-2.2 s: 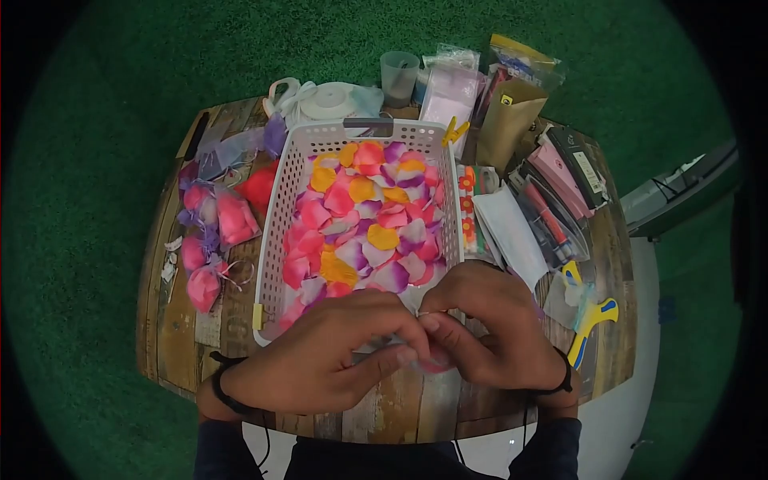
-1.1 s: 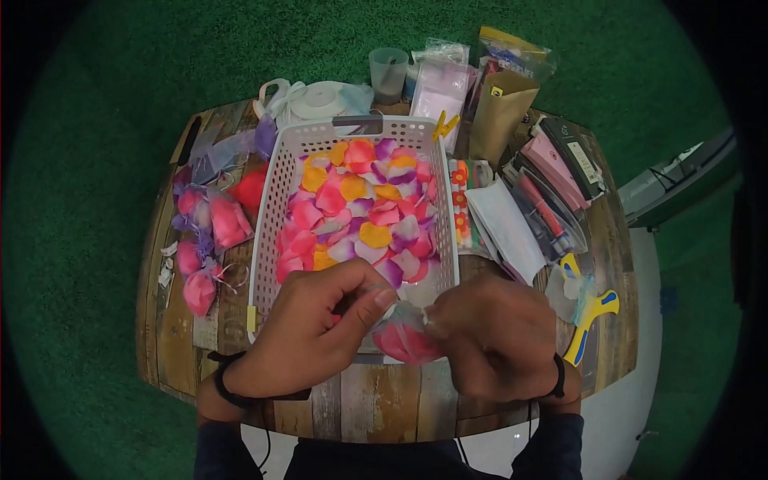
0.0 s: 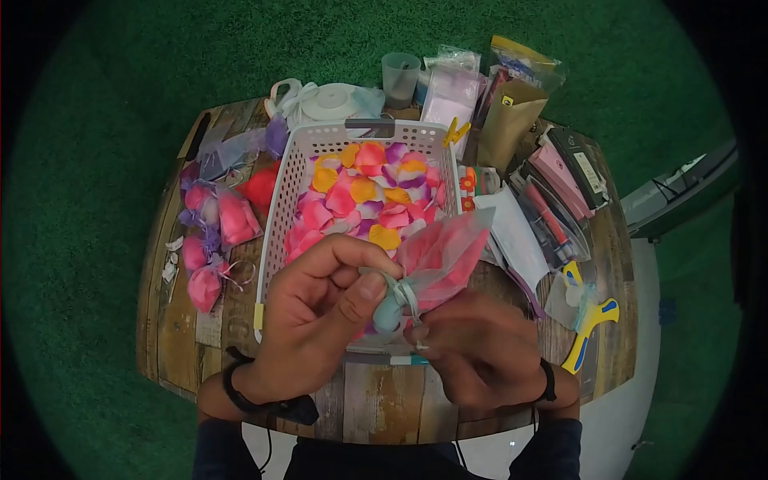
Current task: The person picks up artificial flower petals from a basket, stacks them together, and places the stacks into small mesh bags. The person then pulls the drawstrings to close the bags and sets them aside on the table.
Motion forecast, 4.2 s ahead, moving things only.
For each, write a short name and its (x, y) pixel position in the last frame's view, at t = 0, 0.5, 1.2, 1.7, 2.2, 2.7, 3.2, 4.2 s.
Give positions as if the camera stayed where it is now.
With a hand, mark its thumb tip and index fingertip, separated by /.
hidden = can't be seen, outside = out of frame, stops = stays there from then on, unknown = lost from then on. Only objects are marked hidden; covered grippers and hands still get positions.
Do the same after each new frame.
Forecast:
pale green mesh bag of pink petals: (434, 264) (422, 256) (422, 244) (393, 291) (370, 306) (366, 344) (367, 348) (379, 351)
left hand: (374, 280)/(389, 268) (416, 291)/(422, 267) (374, 282)/(369, 275) (385, 322)/(345, 330) (423, 302)/(402, 299) (362, 261)/(370, 281) (348, 256)/(358, 275) (370, 262)/(384, 276)
right hand: (427, 354)/(424, 344) (432, 316)/(433, 304) (476, 293)/(476, 277) (472, 303)/(462, 296) (459, 313)/(452, 307) (465, 300)/(460, 296) (461, 280)/(443, 268) (417, 305)/(417, 264)

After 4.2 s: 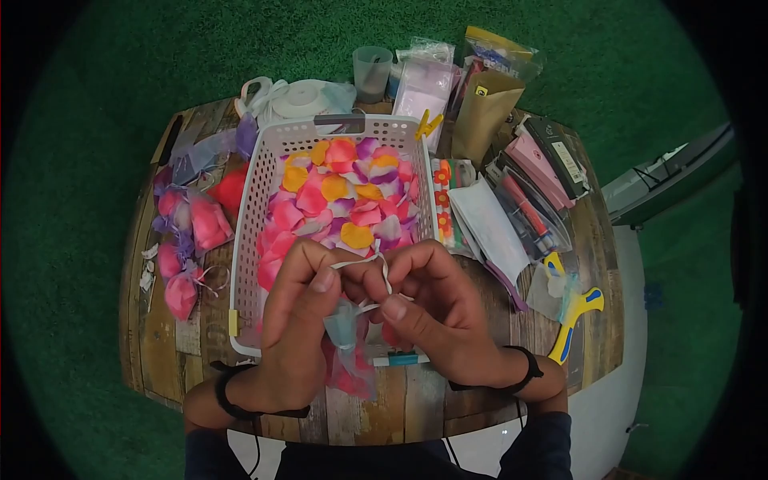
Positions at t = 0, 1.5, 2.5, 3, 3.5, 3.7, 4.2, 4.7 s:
pale green mesh bag of pink petals: (349, 358) (359, 342) (363, 325) (361, 319) (384, 337) (370, 301) (379, 329) (393, 292)
left hand: (332, 267)/(350, 279) (283, 249)/(298, 265) (225, 255)/(240, 280) (207, 244)/(220, 269) (382, 359)/(375, 300) (375, 343)/(358, 260) (363, 313)/(359, 293) (339, 269)/(344, 277)
right hand: (387, 308)/(385, 264) (390, 364)/(418, 317) (398, 316)/(409, 275) (477, 293)/(466, 264) (529, 335)/(505, 284) (526, 334)/(496, 291) (502, 314)/(465, 274) (382, 443)/(351, 370)

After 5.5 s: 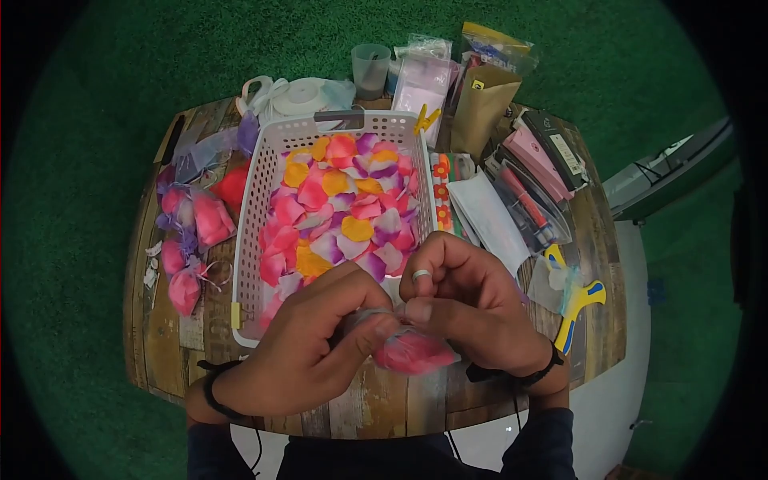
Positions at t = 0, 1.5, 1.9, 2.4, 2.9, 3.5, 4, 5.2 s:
pale green mesh bag of pink petals: (408, 348) (430, 324) (404, 317) (385, 337) (400, 346) (425, 358) (401, 355) (388, 349)
left hand: (390, 324)/(381, 318) (379, 312)/(380, 285) (364, 320)/(356, 285) (362, 293)/(363, 265) (378, 331)/(383, 287) (389, 343)/(390, 325) (375, 291)/(385, 300) (376, 333)/(378, 304)
right hand: (416, 312)/(419, 296) (404, 321)/(423, 284) (380, 308)/(381, 281) (380, 302)/(377, 297) (414, 299)/(398, 296) (462, 277)/(434, 287) (417, 353)/(412, 354) (406, 313)/(391, 307)

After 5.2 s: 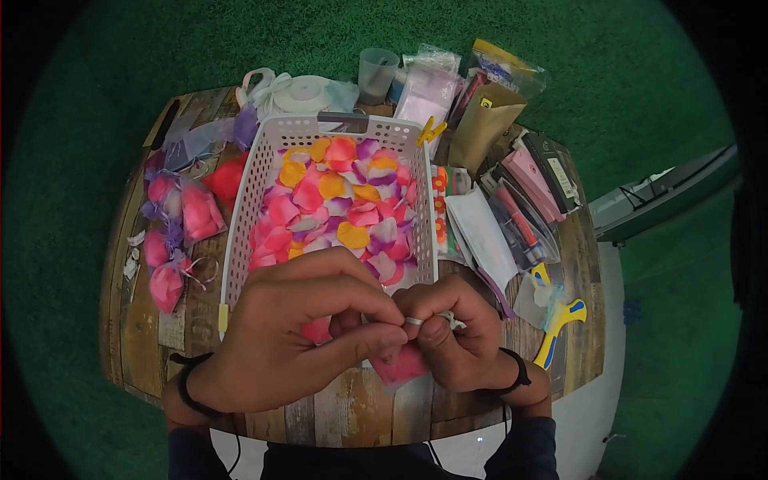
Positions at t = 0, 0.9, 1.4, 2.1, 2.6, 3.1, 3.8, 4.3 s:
pale green mesh bag of pink petals: (402, 362) (412, 375) (405, 362) (430, 353) (404, 362) (418, 369) (419, 355) (413, 371)
left hand: (391, 347)/(395, 318) (394, 363)/(389, 340) (400, 327)/(392, 306) (400, 314)/(399, 285) (390, 309)/(392, 297) (393, 309)/(385, 306) (400, 315)/(397, 309) (392, 319)/(402, 323)
right hand: (420, 327)/(403, 320) (426, 342)/(404, 337) (429, 300)/(399, 287) (450, 290)/(432, 257) (418, 332)/(419, 274) (437, 323)/(456, 303) (439, 312)/(466, 289) (428, 329)/(465, 322)

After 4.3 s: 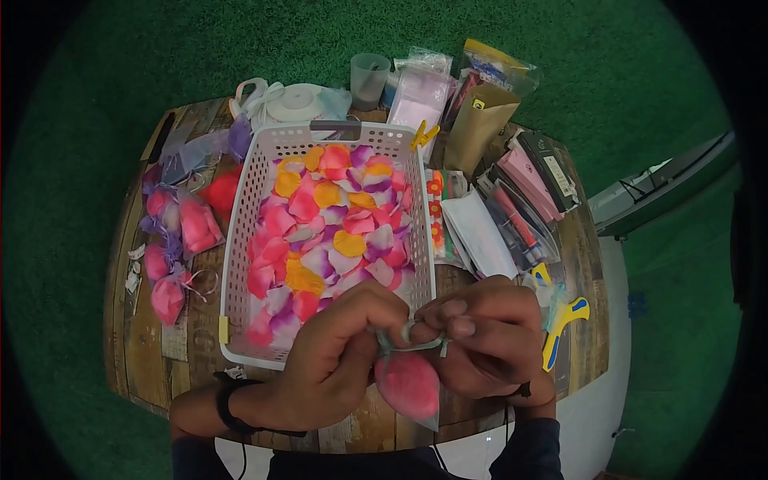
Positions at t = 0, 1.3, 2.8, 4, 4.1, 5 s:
pale green mesh bag of pink petals: (407, 380) (381, 407) (369, 338) (111, 314) (122, 317) (136, 313)
lilac mesh bag of pink petals: (168, 296) (168, 296) (168, 296) (168, 296) (168, 296) (177, 317)
left hand: (385, 330)/(395, 333) (345, 309)/(373, 344) (278, 273)/(302, 288) (60, 285)/(76, 307) (83, 288)/(94, 305) (176, 334)/(166, 304)
right hand: (422, 338)/(455, 333) (411, 382)/(399, 372) (491, 381)/(510, 364) (425, 325)/(424, 293) (409, 334)/(403, 306) (391, 349)/(383, 313)

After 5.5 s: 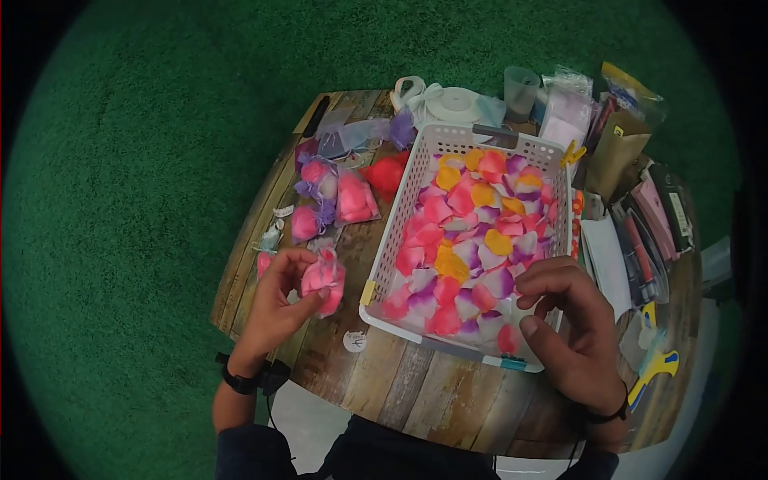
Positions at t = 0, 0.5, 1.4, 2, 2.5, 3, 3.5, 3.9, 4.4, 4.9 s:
lilac mesh bag of pink petals: (323, 282) (504, 313) (520, 300) (502, 295) (499, 340) (506, 266) (515, 271) (521, 279) (508, 304) (510, 313)
left hand: (330, 297)/(319, 261) (498, 338)/(516, 288) (488, 222)/(512, 236) (467, 200)/(492, 220) (505, 243)/(510, 270) (493, 228)/(508, 240) (505, 247)/(520, 250) (508, 265)/(524, 261) (517, 335)/(566, 306) (517, 318)/(549, 276)
right hand: (529, 324)/(526, 288) (529, 327)/(529, 283) (554, 269)/(541, 267) (562, 277)/(564, 272) (545, 350)/(545, 345) (524, 304)/(514, 280) (532, 296)/(535, 284) (529, 298)/(526, 290) (532, 293)/(526, 292) (514, 310)/(515, 293)

